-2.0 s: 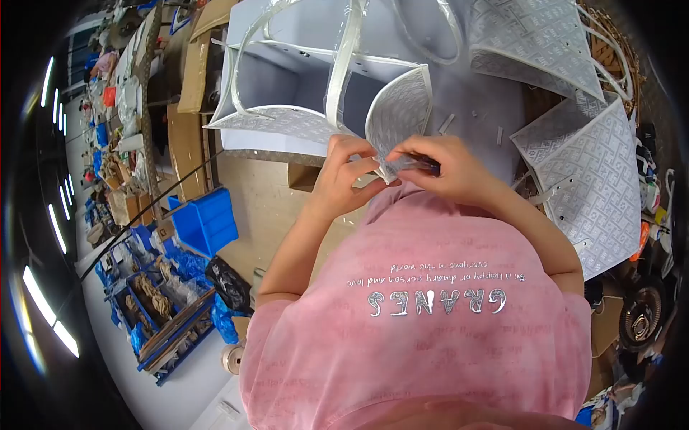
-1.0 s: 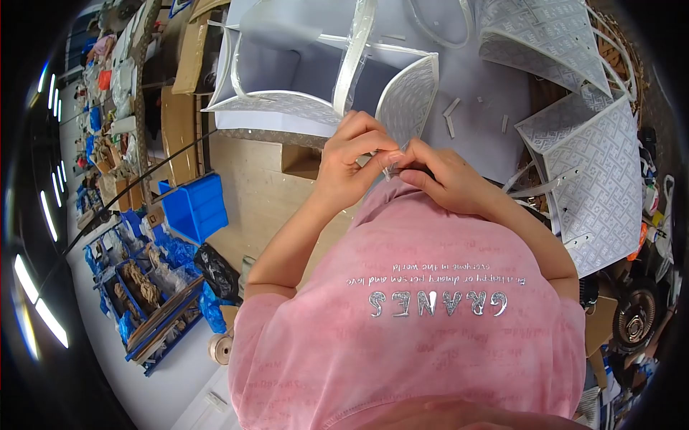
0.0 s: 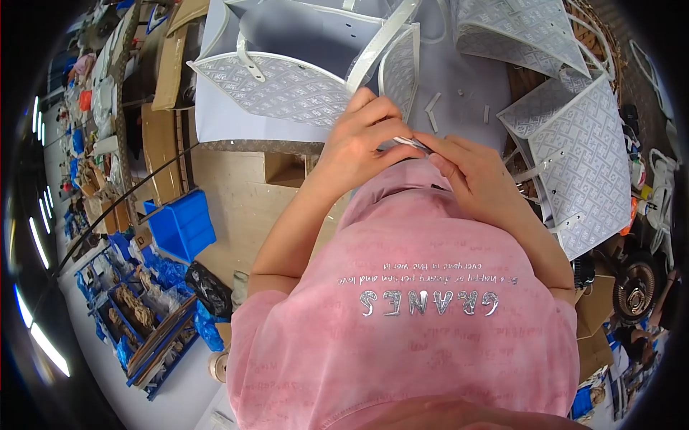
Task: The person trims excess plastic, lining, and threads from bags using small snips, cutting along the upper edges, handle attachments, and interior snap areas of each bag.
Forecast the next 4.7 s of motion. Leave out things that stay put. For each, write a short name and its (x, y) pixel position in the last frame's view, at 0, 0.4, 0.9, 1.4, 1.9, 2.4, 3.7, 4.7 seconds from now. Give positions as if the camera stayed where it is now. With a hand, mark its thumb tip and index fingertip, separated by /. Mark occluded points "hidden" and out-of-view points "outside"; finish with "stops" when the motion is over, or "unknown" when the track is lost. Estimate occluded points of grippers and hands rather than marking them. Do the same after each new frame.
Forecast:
white patterned tote bag: (314, 67) (314, 61) (288, 80) (287, 93) (293, 87) (293, 85) (297, 81) (287, 109)
small dark thread snips: (428, 149) (428, 146) (440, 73) (426, 50) (418, 59) (417, 58) (449, 94) (428, 147)
left hand: (413, 154)/(408, 137) (415, 149)/(406, 136) (380, 131)/(374, 110) (403, 70)/(396, 58) (404, 68)/(396, 58) (405, 68)/(398, 59) (392, 110)/(393, 106) (186, 82)/(178, 73)
right hand: (439, 161)/(419, 133) (440, 159)/(419, 130) (413, 76)/(410, 62) (428, 58)/(414, 46) (425, 65)/(407, 49) (424, 64)/(411, 51) (432, 72)/(419, 87) (419, 158)/(406, 144)

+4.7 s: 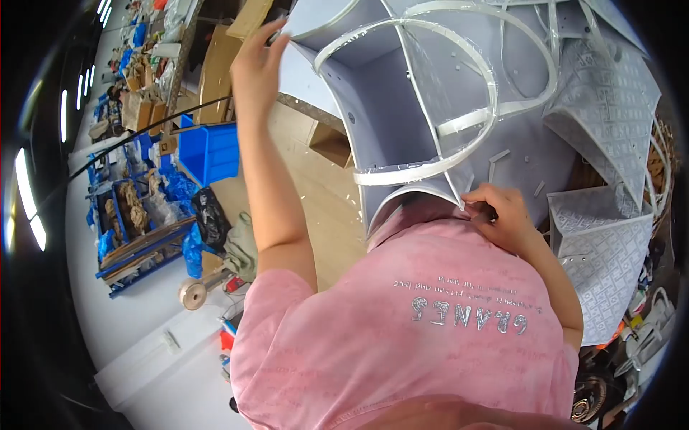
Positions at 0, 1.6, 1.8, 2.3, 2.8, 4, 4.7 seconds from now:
white patterned tote bag: (382, 118) hidden (363, 185) (430, 215) (436, 206) (453, 159) (545, 178)
small dark thread snips: (484, 211) hidden hidden hidden hidden (599, 220) (585, 265)

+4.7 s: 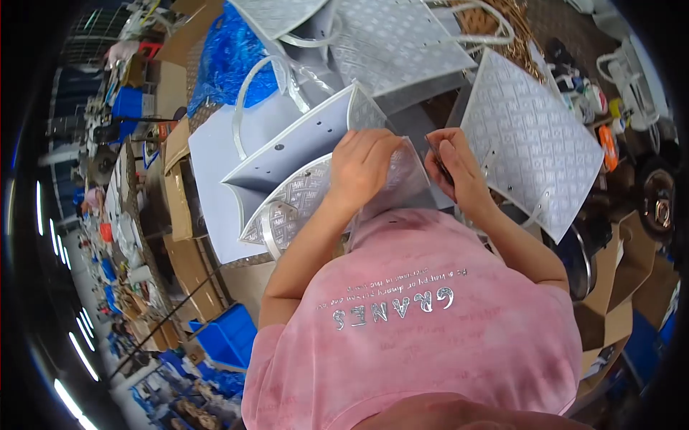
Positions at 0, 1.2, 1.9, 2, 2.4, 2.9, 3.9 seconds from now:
white patterned tote bag: (328, 177) (344, 151) (345, 150) (343, 150) (342, 187) (340, 200) (337, 197)
small dark thread snips: (441, 167) (431, 159) (449, 155) (447, 154) (429, 184) (422, 206) (432, 169)
left hand: (391, 152)/(398, 143) (400, 135)/(403, 128) (396, 137)/(400, 136) (393, 150)/(396, 147) (391, 201)/(392, 192) (396, 213)/(399, 201) (412, 214)/(403, 213)
right hand: (438, 144)/(429, 141) (433, 131)/(419, 153) (447, 126)/(433, 142) (447, 131)/(438, 149) (432, 182)/(436, 184) (416, 212)/(411, 210) (417, 175)/(426, 192)

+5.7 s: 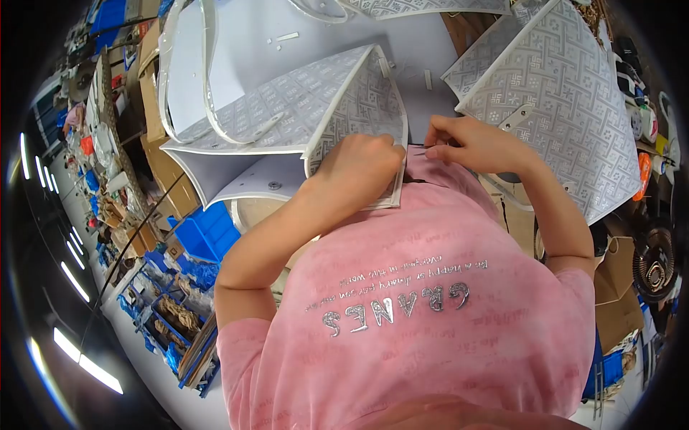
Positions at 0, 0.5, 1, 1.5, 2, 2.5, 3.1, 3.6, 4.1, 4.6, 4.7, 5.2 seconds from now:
white patterned tote bag: (296, 134) (295, 132) (277, 131) (262, 130) (256, 131) (258, 129) (248, 130) (228, 155) (241, 154) (177, 184) (138, 240) (136, 237)
small dark thread snips: (436, 145) (410, 158) (413, 136) (387, 49) (333, 41) (334, 45) (344, 17) (385, 158) (377, 151) (238, 128) (167, 170) (165, 248)
left hand: (384, 169)/(385, 166) (383, 164)/(385, 159) (341, 105)/(321, 75) (320, 62)/(314, 49) (325, 59)/(320, 52) (325, 60)/(323, 54) (313, 56)/(306, 38) (201, 191)/(196, 182) (267, 186)/(257, 172) (97, 167)/(131, 158) (82, 190)/(119, 173) (77, 230)/(116, 195)
right hand: (434, 154)/(439, 147) (414, 162)/(418, 155) (414, 145)/(418, 143) (387, 63)/(362, 31) (345, 53)/(329, 38) (355, 53)/(340, 38) (341, 35)/(316, 13) (373, 179)/(344, 160) (366, 158)/(340, 142) (244, 131)/(117, 30) (202, 169)/(78, 127) (173, 227)/(91, 228)

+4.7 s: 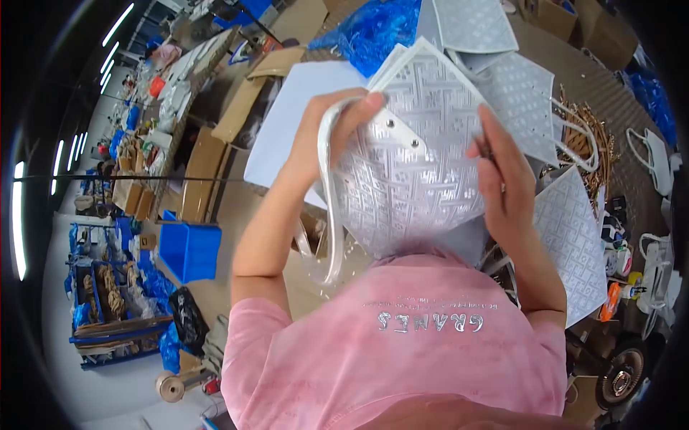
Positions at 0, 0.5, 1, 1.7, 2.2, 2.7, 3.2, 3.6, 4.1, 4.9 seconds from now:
white patterned tote bag: (411, 150) (424, 148) (392, 132) (398, 153) (405, 147) (406, 146) (401, 145) stops
small dark thread snips: (484, 148) (444, 164) (399, 152) (391, 182) (398, 199) (436, 178) (434, 159) (409, 183) (409, 176) (428, 174)
left hand: (382, 96)/(373, 117) (368, 101)/(372, 122) (337, 145)/(344, 129) (358, 187)/(356, 162) (374, 195)/(367, 161) (358, 170)/(371, 165) (367, 168)/(379, 163) (358, 165)/(369, 152) (362, 165)/(376, 153) (367, 167)/(381, 152)
right hand: (482, 158)/(483, 112) (433, 165)/(426, 120) (394, 157)/(381, 113) (390, 188)/(377, 148) (376, 190)/(390, 183) (405, 167)/(415, 169) (405, 157)/(412, 143) (424, 193)/(405, 154) (427, 189)/(405, 160) (435, 182)/(405, 160)

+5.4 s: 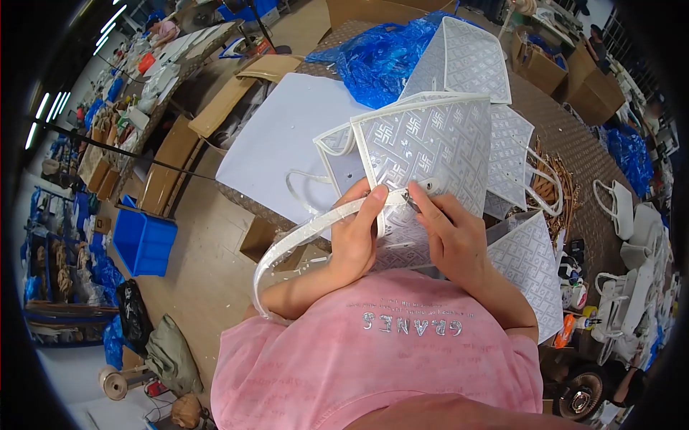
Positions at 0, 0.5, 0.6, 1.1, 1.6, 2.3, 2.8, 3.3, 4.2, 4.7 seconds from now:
small dark thread snips: (415, 204) (412, 202) (412, 201) (411, 203) (416, 220) (442, 207) (424, 208) (416, 202) (414, 203) hidden
right hand: (426, 216)/(414, 187) (423, 214)/(412, 185) (422, 214)/(411, 186) (423, 214)/(410, 189) (421, 215)/(422, 196) (420, 212)/(435, 165) (425, 219)/(428, 176) (422, 215)/(418, 183) stops

